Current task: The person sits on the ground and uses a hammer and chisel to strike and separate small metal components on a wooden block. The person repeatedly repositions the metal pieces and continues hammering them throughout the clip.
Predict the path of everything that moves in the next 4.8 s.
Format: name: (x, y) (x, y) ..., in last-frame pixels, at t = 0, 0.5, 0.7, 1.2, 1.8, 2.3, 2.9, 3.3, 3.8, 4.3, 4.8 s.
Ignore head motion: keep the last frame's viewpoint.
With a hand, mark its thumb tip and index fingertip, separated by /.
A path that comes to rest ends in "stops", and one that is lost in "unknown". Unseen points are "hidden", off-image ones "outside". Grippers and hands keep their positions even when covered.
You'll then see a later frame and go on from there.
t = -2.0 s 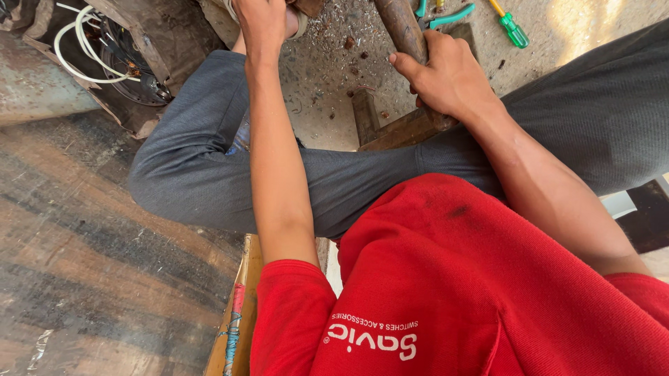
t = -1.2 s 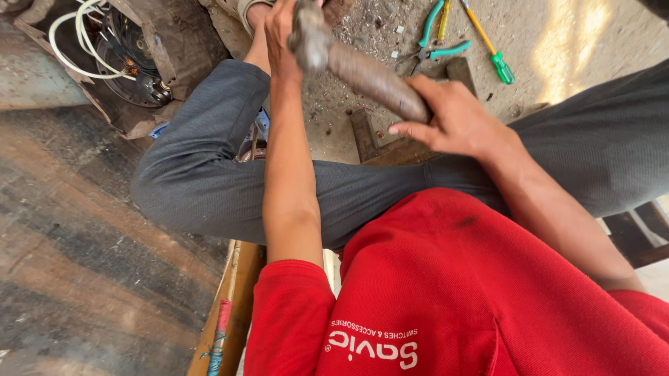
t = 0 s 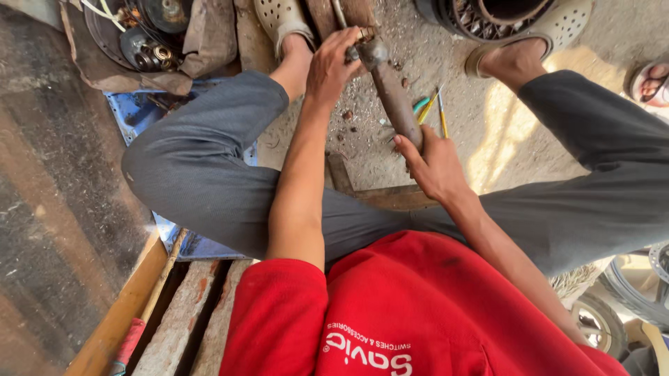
ball-peen hammer with wooden handle: (392, 94) (421, 103) (392, 88) (427, 111) (407, 79) (394, 88) (391, 87) (389, 95) (389, 92) (439, 113) (465, 138)
blue-handled chisel: (353, 52) (357, 56) (357, 55) (358, 54) (357, 51) (358, 48) (358, 43) (358, 41) (348, 36) (337, 31) (323, 46)
left hand: (360, 57)/(357, 21) (364, 59)/(362, 17) (361, 58)/(360, 21) (361, 59)/(360, 20) (359, 59)/(357, 22) (362, 51)/(358, 13) (363, 53)/(360, 17) (367, 45)/(360, 15) (355, 57)/(359, 23) (359, 14)/(351, 27) (336, 45)/(326, 35)
right hand: (402, 141)/(414, 146) (403, 137)/(412, 128) (402, 134)/(413, 133) (403, 135)/(411, 123) (401, 127)/(408, 130) (408, 126)/(425, 119) (398, 122)/(414, 129) (405, 130)/(422, 138) (395, 127)/(400, 137) (441, 143)/(437, 158) (460, 156)/(444, 168)

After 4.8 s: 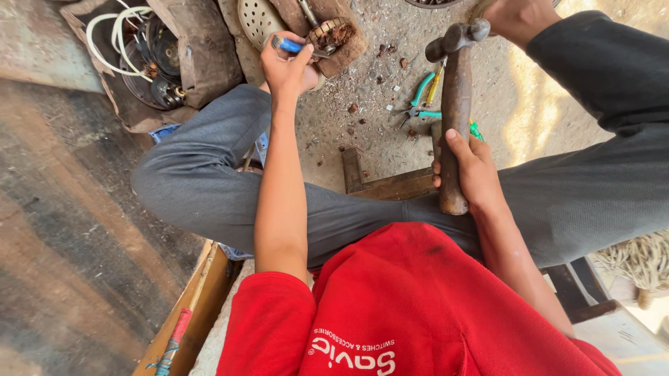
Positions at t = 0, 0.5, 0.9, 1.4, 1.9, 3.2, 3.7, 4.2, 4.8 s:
ball-peen hammer with wooden handle: (456, 110) (442, 112) (438, 115) (435, 116) (433, 114) (365, 82) (391, 95) (431, 108) (429, 114)
blue-handled chisel: (299, 48) (312, 69) (316, 80) (319, 80) (312, 69) (335, 45) (335, 29) (282, 53) (287, 66)
copper-wound motor stator with shaft: (329, 34) (329, 34) (329, 34) (324, 45) (325, 42) (328, 26) (328, 26) (316, 41) (304, 57)
left hand: (311, 43)/(299, 36) (318, 71)/(317, 66) (322, 76)/(322, 70) (321, 77)/(323, 66) (320, 62)/(319, 49) (345, 47)/(331, 16) (334, 34)/(328, 7) (251, 29)/(251, 38) (301, 68)/(294, 39)
right hand: (452, 131)/(441, 146) (437, 135)/(427, 151) (433, 137)/(426, 155) (430, 138)/(425, 155) (428, 137)/(424, 154) (368, 127)/(390, 120) (398, 136)/(412, 136) (422, 126)/(424, 141) (419, 126)/(414, 140)

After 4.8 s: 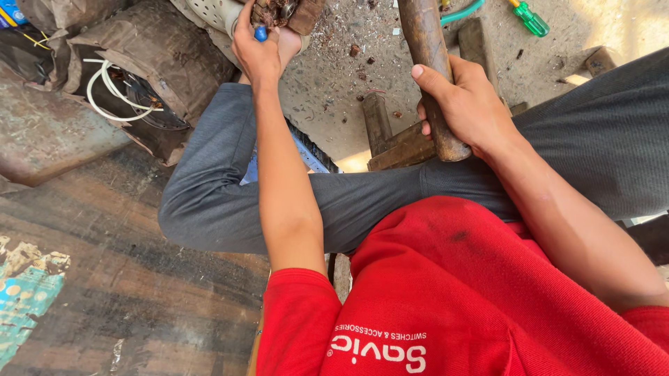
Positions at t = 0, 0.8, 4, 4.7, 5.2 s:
ball-peen hammer with wooden handle: (426, 44) (416, 42) (417, 29) (413, 20) (416, 21)
blue-handled chisel: (261, 31) hidden hidden (229, 13) outside
copper-wound motor stator with shaft: (274, 10) (276, 34) outside stops
left hand: (277, 25)/outside (239, 32)/(223, 37) unknown
right hand: (415, 68)/(418, 84) (411, 60)/(412, 79) (412, 53)/(419, 65) stops

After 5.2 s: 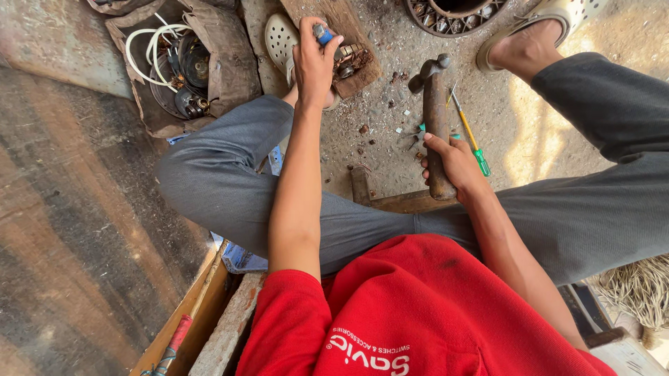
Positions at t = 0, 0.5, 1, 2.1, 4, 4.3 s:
blue-handled chisel: (325, 38) (332, 42) (326, 39) (334, 52) hidden hidden
left hand: (339, 35)/(321, 20) (341, 46)/(336, 35) (339, 47)/(332, 37) (339, 70)/(332, 42) unknown

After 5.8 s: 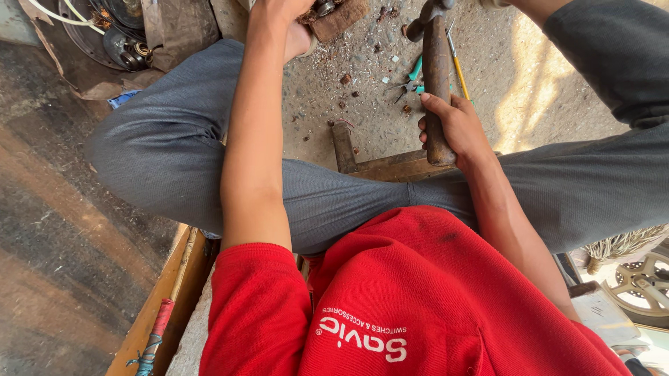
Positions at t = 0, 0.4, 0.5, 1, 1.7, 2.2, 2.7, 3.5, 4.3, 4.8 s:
ball-peen hammer with wooden handle: (436, 73) (437, 75) (437, 74) (423, 62) (380, 56) (408, 61) (447, 88) (407, 67) (423, 46) (405, 70)
blue-handled chisel: hidden hidden hidden outside (343, 14) (353, 16) (354, 17) (354, 3) (348, 1) (345, 3)
right hand: (424, 96)/(426, 107) (427, 96)/(427, 108) (427, 97)/(428, 109) (413, 112)/(425, 108) (396, 122)/(413, 100) (409, 127)/(431, 106) (406, 127)/(421, 109) (396, 125)/(411, 98) (402, 112)/(417, 104) (392, 112)/(409, 101)

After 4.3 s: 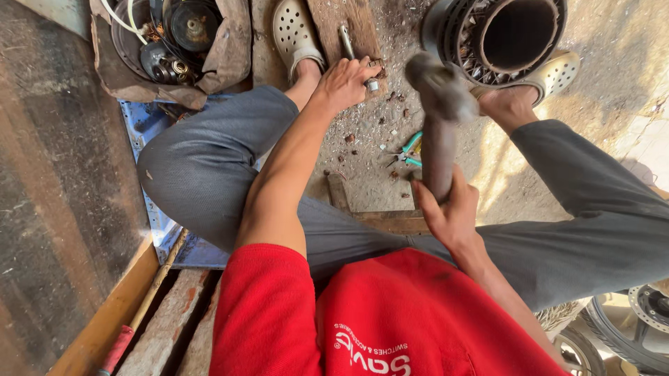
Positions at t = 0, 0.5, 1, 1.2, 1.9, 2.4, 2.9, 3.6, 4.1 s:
ball-peen hammer with wooden handle: (439, 134) (418, 147) (407, 135) (451, 148) (467, 163) (465, 164) (453, 147) (412, 122) (435, 110)
blue-handled chisel: (371, 84) (371, 85) (368, 80) (368, 78) (360, 66) (355, 57) (369, 67) (371, 72) (373, 77)
left hand: (365, 78)/(384, 60) (371, 75)/(383, 57) (363, 74)/(380, 55) (364, 78)/(380, 57) (378, 49)/(365, 50) (370, 61)/(367, 54) (373, 71)/(366, 42) (371, 77)/(367, 42) (373, 78)/(368, 47)
right hand: (414, 178)/(425, 175) (403, 177)/(416, 171) (404, 175)/(417, 172) (432, 188)/(436, 190) (446, 194)/(446, 200) (444, 194)/(445, 200) (443, 188)/(446, 188) (410, 163)/(421, 162) (418, 157)/(425, 152)

